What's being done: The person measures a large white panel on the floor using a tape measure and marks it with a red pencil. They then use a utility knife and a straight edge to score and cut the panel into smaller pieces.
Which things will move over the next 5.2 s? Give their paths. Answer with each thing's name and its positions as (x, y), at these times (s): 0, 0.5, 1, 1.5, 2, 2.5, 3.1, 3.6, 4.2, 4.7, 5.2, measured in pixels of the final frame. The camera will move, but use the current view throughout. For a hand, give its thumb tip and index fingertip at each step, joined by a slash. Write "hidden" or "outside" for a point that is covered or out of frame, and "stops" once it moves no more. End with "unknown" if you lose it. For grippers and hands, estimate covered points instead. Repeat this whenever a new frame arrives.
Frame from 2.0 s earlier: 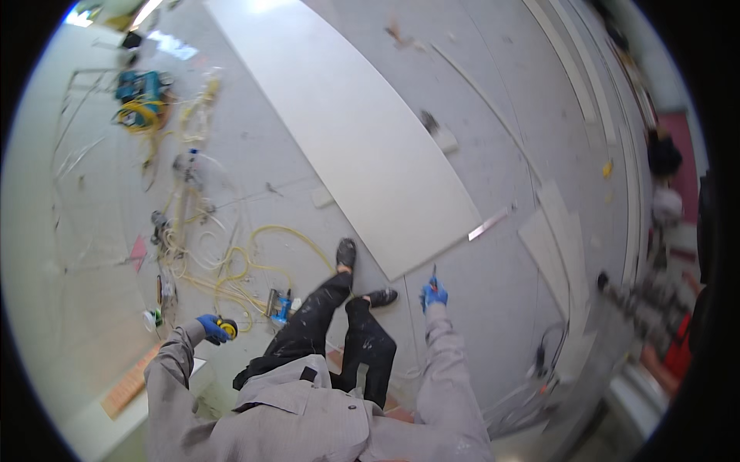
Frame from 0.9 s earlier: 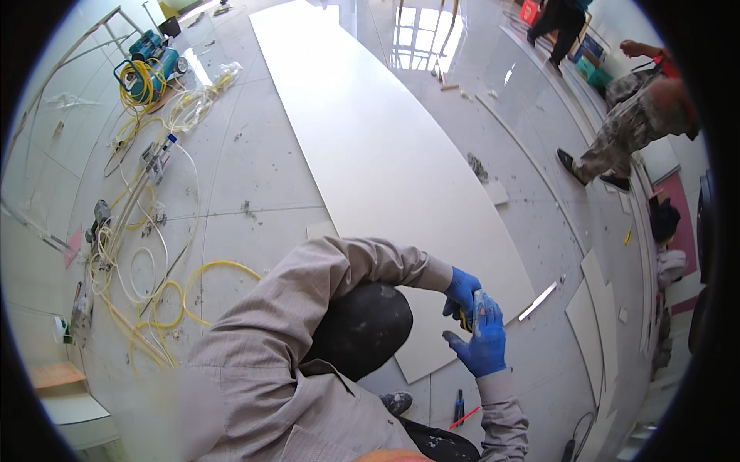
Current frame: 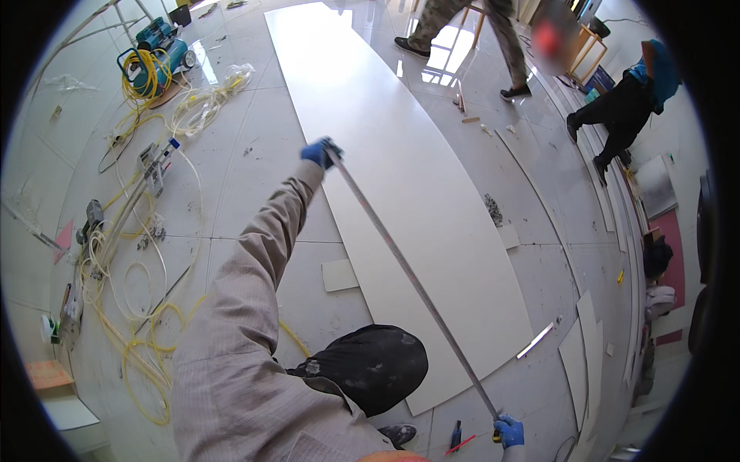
yellow and black tape measure: (498, 433) (452, 394) (453, 418) (486, 459) (456, 397) (484, 435) (453, 421) (449, 409) (415, 425) (446, 413) (466, 402)
large white panel: (393, 185) (393, 185) (393, 185) (393, 185) (393, 185) (393, 185) (393, 185) (393, 185) (408, 273) (417, 247) (413, 212)
left hand: (329, 137)/(331, 141) (418, 287)/(422, 296) (395, 262)/(403, 266) (357, 157)/(359, 158) (424, 263)/(429, 271) (363, 137)/(371, 140) (351, 146)/(355, 146) (347, 177)/(354, 180) (373, 330)/(395, 339) (407, 317)/(429, 328) (421, 333)/(438, 336)
right hand: (496, 423)/(495, 422) (451, 377)/(446, 382) (450, 405)/(445, 410) (478, 448)/(474, 454) (457, 380)/(452, 382) (494, 427)/(489, 428) (459, 409)/(453, 409) (448, 398)/(444, 406) (416, 416)/(418, 415) (442, 406)/(444, 405) (459, 395)/(462, 393)

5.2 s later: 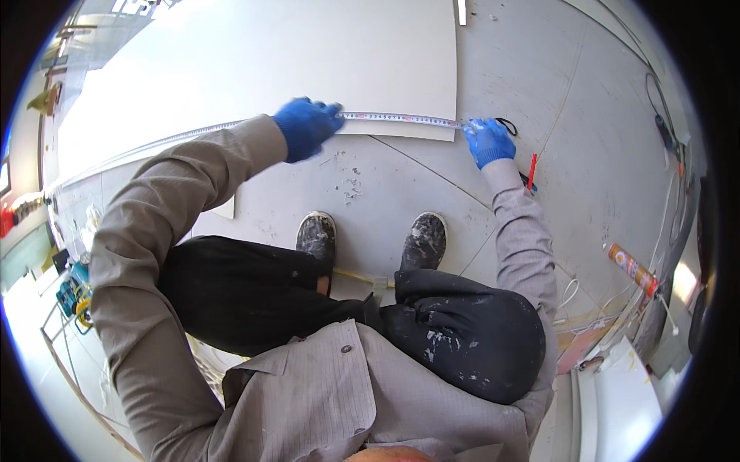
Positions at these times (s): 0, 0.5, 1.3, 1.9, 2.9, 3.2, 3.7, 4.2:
red pencil: (532, 172) (532, 172) (532, 172) (532, 172) (532, 172) (532, 172) (516, 203) (522, 200)
blue utility knife: (527, 182) (521, 189) (511, 200) hidden (407, 155) (440, 195) hidden hidden
left hand: (318, 144)/(339, 120) (429, 169)/(425, 128) (455, 134)/(451, 128) (476, 147)/(474, 141) (461, 141)/(457, 136) (460, 140)/(458, 135) (464, 136)/(461, 132) (463, 137)/(453, 136)
right hand: (469, 130)/(472, 122) (488, 141)/(501, 123) (518, 211)/(521, 205) (418, 243)/(421, 231) (384, 172)/(388, 174) (432, 189)/(438, 189) (515, 218)/(529, 210) (513, 214)/(521, 211)

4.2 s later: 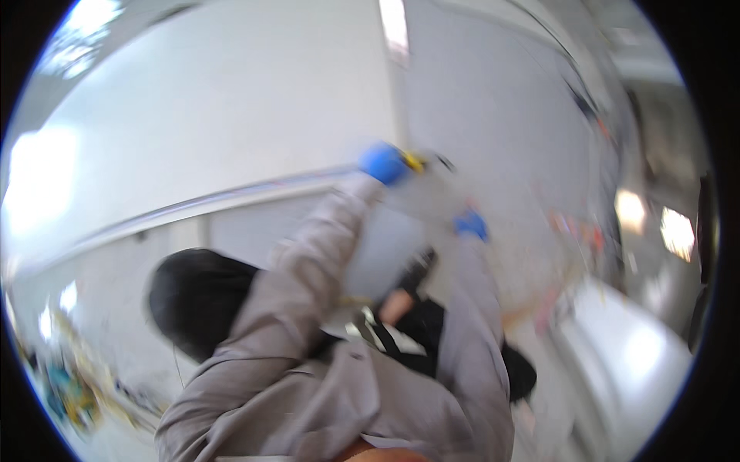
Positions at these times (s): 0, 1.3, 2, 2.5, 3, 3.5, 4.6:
red pencil: (471, 208) (428, 159) (432, 169) (433, 169) (432, 169) (433, 169) (429, 155)
left hand: (409, 166)/(398, 166) (423, 170)/(418, 166) (421, 173)/(416, 160) (419, 174)/(414, 155) (420, 173)/(417, 159) (418, 175)/(414, 155) (421, 163)/(418, 156)
right hand: (461, 218)/(466, 213) (421, 216)/(420, 224) (373, 195)/(363, 199) (370, 193)/(362, 196) (368, 196)/(362, 199) (366, 194)/(362, 196) (383, 191)/(383, 191)

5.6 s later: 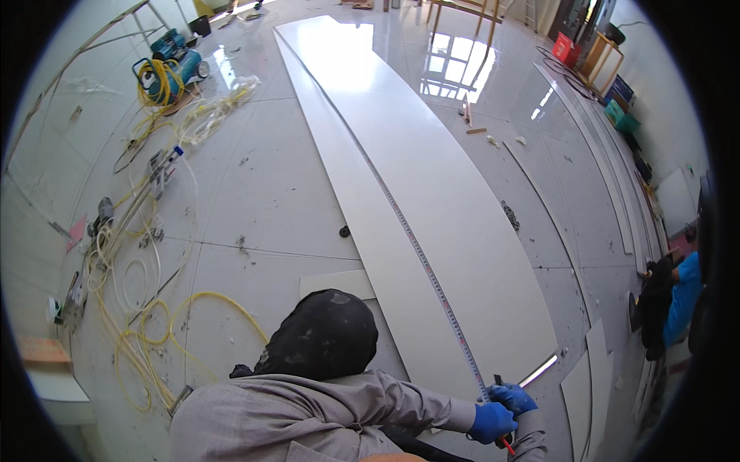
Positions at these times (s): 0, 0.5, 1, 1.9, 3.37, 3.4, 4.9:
yellow and black tape measure: (497, 430) (478, 399) (478, 387) (446, 414) (469, 377) (470, 378) (544, 377)
red pencil: (508, 446) (490, 418) (363, 225) (404, 233) (419, 185) (418, 187) (519, 327)
blue utility knife: (499, 383) (479, 368) (483, 355) (450, 389) (479, 348) (479, 349) (547, 360)
left hand: (495, 435)/(502, 428) (477, 419)/(502, 406) (379, 225)/(384, 225) (419, 243)/(424, 244) (435, 196)/(437, 195) (434, 199)/(435, 199) (516, 314)/(529, 310)
right hand: (492, 388)/(487, 388) (462, 376)/(448, 379) (473, 369)/(461, 361) (444, 396)/(439, 392) (471, 355)/(464, 351) (472, 357)/(465, 353) (546, 366)/(547, 359)

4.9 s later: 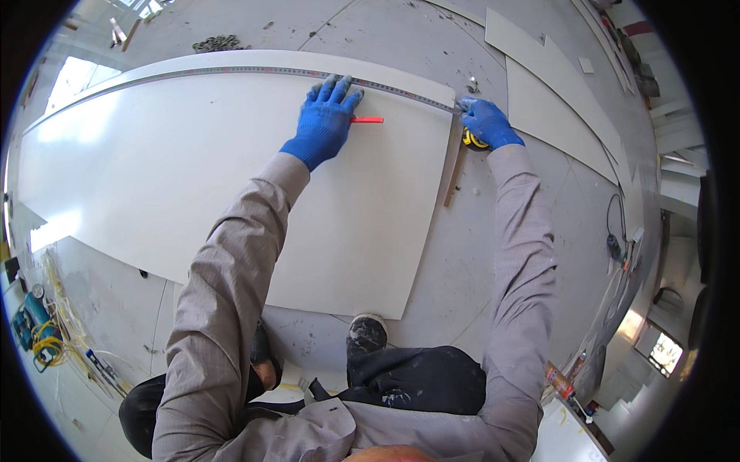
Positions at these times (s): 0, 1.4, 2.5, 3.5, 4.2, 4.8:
yellow and black tape measure: (474, 139) (461, 126) (469, 130) (462, 118) (514, 261) (457, 268)
red pencil: (365, 120) (383, 114) (382, 119) (360, 129) (169, 230) (213, 260)
blue utility knife: (461, 107) (410, 132) (410, 137) (477, 114) (528, 232) (470, 262)
left hand: (344, 113)/(356, 91) (361, 107)/(379, 92) (361, 107)/(375, 87) (335, 124)/(334, 123) (163, 242)/(162, 231) (206, 270)/(207, 266)
right hand: (465, 116)/(460, 105) (399, 117)/(403, 116) (396, 118)/(401, 123) (447, 124)/(458, 106) (514, 232)/(515, 235) (449, 280)/(466, 269)

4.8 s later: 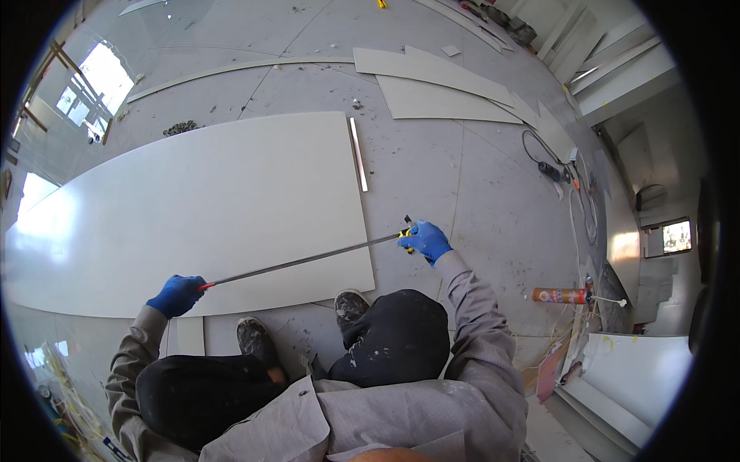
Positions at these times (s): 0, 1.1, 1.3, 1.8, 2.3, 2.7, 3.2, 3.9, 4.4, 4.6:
yellow and black tape measure: (407, 239) (493, 273) stops
red pencil: (207, 285) (346, 128) (329, 84) (337, 60) (377, 52) (249, 192) (251, 268) (259, 342) (240, 321) (219, 300)
blue utility knife: (410, 224) (404, 145) (404, 150) (401, 152) (400, 150) (441, 172) (429, 189) (396, 168) (390, 178) (400, 160)
long narrow white panel strip: (439, 73) (439, 73) (439, 73) (437, 73) (450, 69) (409, 107) (380, 180) (345, 203) (333, 195) (342, 177)
left hand: (203, 295)/(202, 293) (354, 135)/(351, 137) (340, 92)/(335, 90) (350, 65)/(351, 70) (394, 66)/(383, 71) (256, 184)/(256, 170) (242, 252)/(251, 238) (255, 339)/(256, 323) (258, 325)/(258, 317) (242, 316)/(245, 315)
right hand: (401, 243)/(413, 233) (400, 152)/(413, 140) (400, 158)/(411, 150) (400, 159)/(410, 149) (399, 159)/(411, 145) (428, 164)/(427, 167) (417, 179)/(416, 185) (378, 169)/(379, 166) (377, 181)/(378, 181) (380, 164)/(384, 166)

